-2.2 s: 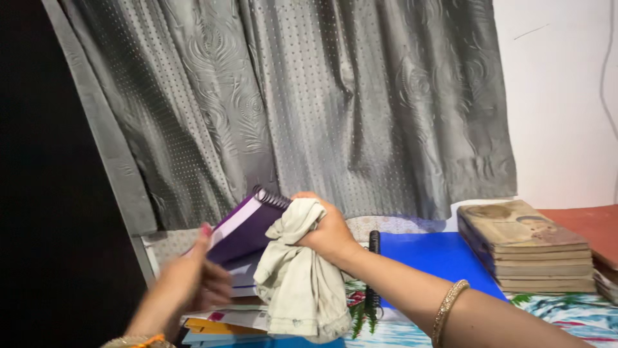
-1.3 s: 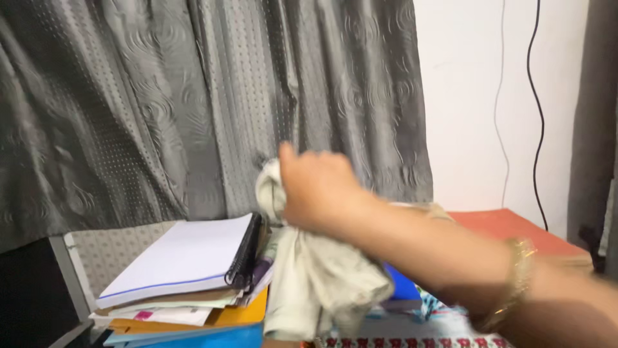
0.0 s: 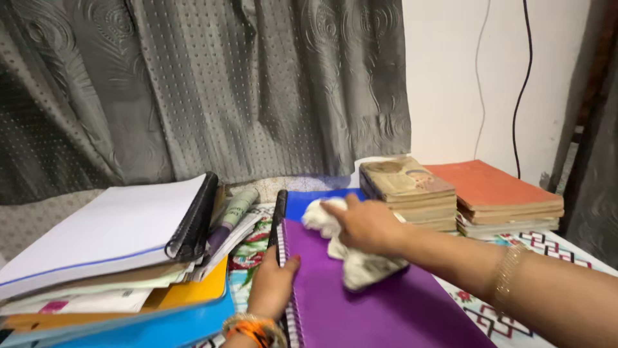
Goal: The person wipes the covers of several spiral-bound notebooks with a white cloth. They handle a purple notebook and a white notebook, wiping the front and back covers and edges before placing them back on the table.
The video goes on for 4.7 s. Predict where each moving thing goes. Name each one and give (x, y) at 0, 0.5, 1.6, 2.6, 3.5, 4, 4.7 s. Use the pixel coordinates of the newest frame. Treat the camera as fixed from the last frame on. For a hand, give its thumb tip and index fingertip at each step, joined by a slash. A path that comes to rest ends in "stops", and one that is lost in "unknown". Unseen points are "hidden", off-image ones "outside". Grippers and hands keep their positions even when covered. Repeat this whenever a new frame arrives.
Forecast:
purple spiral notebook: (372, 300) (368, 300) (371, 309) (378, 299) (376, 262) (334, 282) (355, 275)
white cloth: (355, 246) (341, 225) (276, 226) (355, 319) outside (369, 283) (338, 278)
left hand: (295, 259)/(286, 251) (294, 260)/(273, 244) outside/(332, 288) (284, 256)/(267, 261) (294, 261)/(281, 254) (310, 262)/(267, 258) (297, 286)/(287, 260)
right hand: (339, 233)/(319, 199) (321, 208)/(316, 197) (291, 228)/(253, 219) (377, 332)/(316, 345) outside (367, 287)/(346, 246) (339, 324)/(317, 287)

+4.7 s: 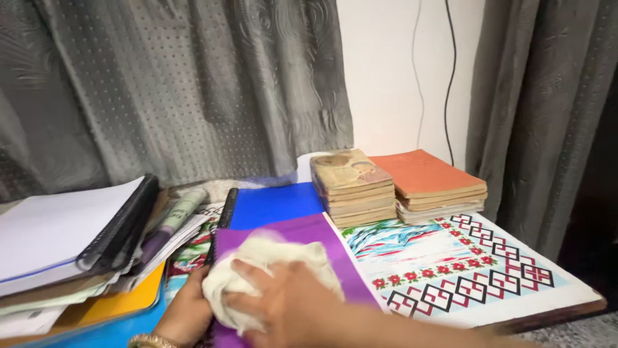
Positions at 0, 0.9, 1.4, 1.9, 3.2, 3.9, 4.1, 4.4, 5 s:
purple spiral notebook: (295, 271) (303, 293) (314, 293) (298, 298) (296, 315) (294, 303) (249, 241) (182, 176) (145, 173)
white cloth: (266, 276) (342, 248) (234, 250) (312, 247) (276, 262) (265, 237) (283, 203) (293, 171) (213, 198)
left hand: (233, 289)/(225, 263) (268, 298)/(254, 264) (234, 291)/(217, 266) (242, 301)/(223, 265) (235, 297)/(197, 259) (240, 279)/(245, 264) (194, 230)/(196, 216) (149, 171)/(143, 151) (168, 174)/(159, 181)
right hand: (265, 322)/(243, 287) (334, 262)/(321, 235) (218, 251)/(198, 223) (287, 236)/(279, 219) (281, 268)/(248, 228) (275, 251)/(258, 207) (288, 210)/(274, 168) (291, 171)/(294, 127) (228, 267)/(203, 185)

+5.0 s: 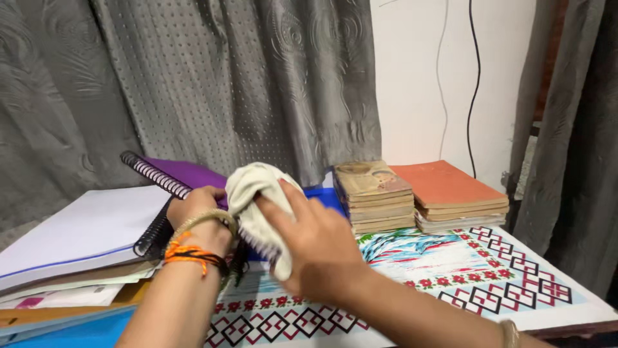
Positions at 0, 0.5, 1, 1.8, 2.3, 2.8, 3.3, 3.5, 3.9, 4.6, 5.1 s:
purple spiral notebook: (198, 184) (282, 176) (275, 243) (284, 273) (292, 272) (304, 281) (298, 275) (304, 265) (302, 276) (303, 275) (299, 280)
white cloth: (261, 208) (368, 130) (384, 274) (317, 234) (269, 220) (272, 233) (327, 233) (281, 270) (309, 223) (280, 227) (294, 223)
left hand: (217, 185)/(208, 190) (253, 190)/(246, 215) (250, 237)/(245, 231) (248, 261)/(240, 255) (245, 258)/(232, 251) (245, 257)/(235, 250) (241, 254)/(224, 240) (241, 252)/(227, 238) (256, 257)/(238, 239) (242, 245)/(237, 240) (249, 245)/(242, 245)
right hand: (271, 268)/(254, 197) (353, 143)/(360, 116) (356, 246)/(359, 235) (295, 272)/(290, 240) (246, 237)/(249, 213) (268, 261)/(255, 232) (333, 269)/(326, 238) (285, 315)/(272, 275) (310, 238)/(302, 217) (264, 241)/(259, 222) (266, 238)/(276, 216)

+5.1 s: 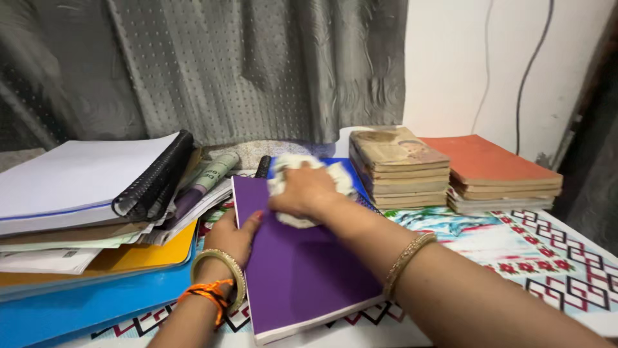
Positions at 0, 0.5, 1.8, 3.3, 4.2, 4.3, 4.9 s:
purple spiral notebook: (309, 251) (313, 251) (300, 242) (310, 234) (315, 251) (316, 253) (320, 258)
white cloth: (307, 189) (297, 191) (324, 218) (310, 257) (335, 193) (349, 215) (308, 202)
left hand: (254, 209)/(246, 209) (247, 209)/(243, 214) (236, 206)/(233, 196) (252, 215)/(239, 207) (266, 221)/(233, 199) (263, 222)/(232, 201) (257, 222)/(237, 205)
right hand: (275, 203)/(286, 179) (268, 201)/(275, 182) (287, 277)/(289, 215) (331, 320)/(300, 275) (327, 204)/(325, 177) (345, 231)/(336, 193) (305, 218)/(290, 191)

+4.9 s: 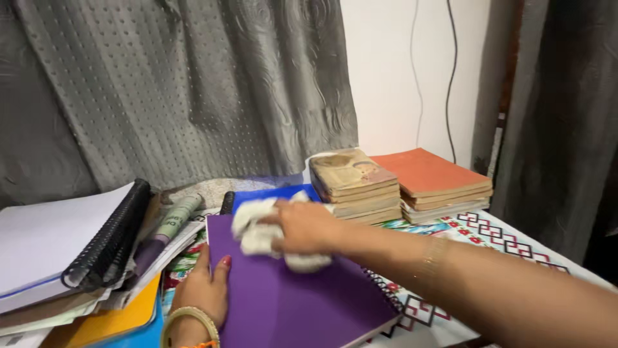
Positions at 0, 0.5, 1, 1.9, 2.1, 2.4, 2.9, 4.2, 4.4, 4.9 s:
purple spiral notebook: (295, 285) (301, 283) (301, 282) (294, 279) (293, 280) (281, 285) (266, 275) (261, 274) (257, 245) (257, 245)
white cloth: (275, 232) (242, 208) (258, 227) (307, 241) (306, 225) (355, 269) (375, 268) (411, 275) (432, 254) outside
left hand: (227, 257)/(205, 242) (230, 260)/(208, 245) (222, 257)/(207, 245) (224, 257)/(209, 243) (221, 256)/(208, 242) (228, 261)/(204, 246) (379, 329)/(317, 254) (365, 275)/(341, 227) (396, 276)/(396, 237) (559, 245)/(546, 228)
right hand: (274, 249)/(257, 223) (241, 216)/(232, 191) (250, 265)/(244, 231) (328, 271)/(303, 240) (314, 239)/(296, 214) (398, 277)/(356, 255) (396, 295)/(366, 254) (402, 284)/(395, 253) (434, 284)/(418, 253) outside

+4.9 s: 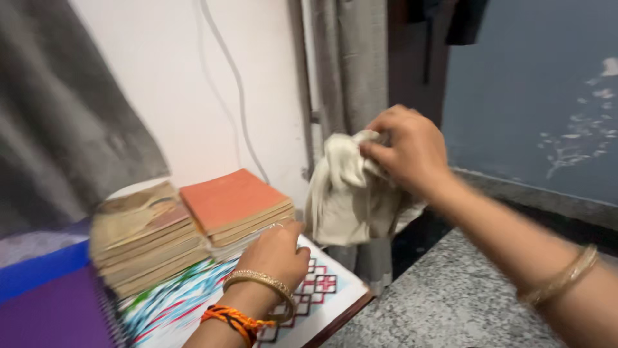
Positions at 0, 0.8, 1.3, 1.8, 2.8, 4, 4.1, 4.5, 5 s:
purple spiral notebook: (48, 314) (48, 314) (48, 314) (48, 314) (48, 314) outside (117, 336) (86, 324) (74, 288)
white cloth: (355, 193) (384, 248) (398, 203) (403, 137) (77, 298) outside outside outside outside
left hand: (303, 250)/(301, 234) (372, 205)/(335, 184) (348, 207)/(322, 183) (367, 230)/(356, 220) (35, 244)/(67, 213) outside outside outside outside
right hand: (360, 161)/(368, 153) (341, 167)/(351, 176) (392, 132)/(387, 125) outside/(424, 7) (1, 337)/outside outside outside outside outside

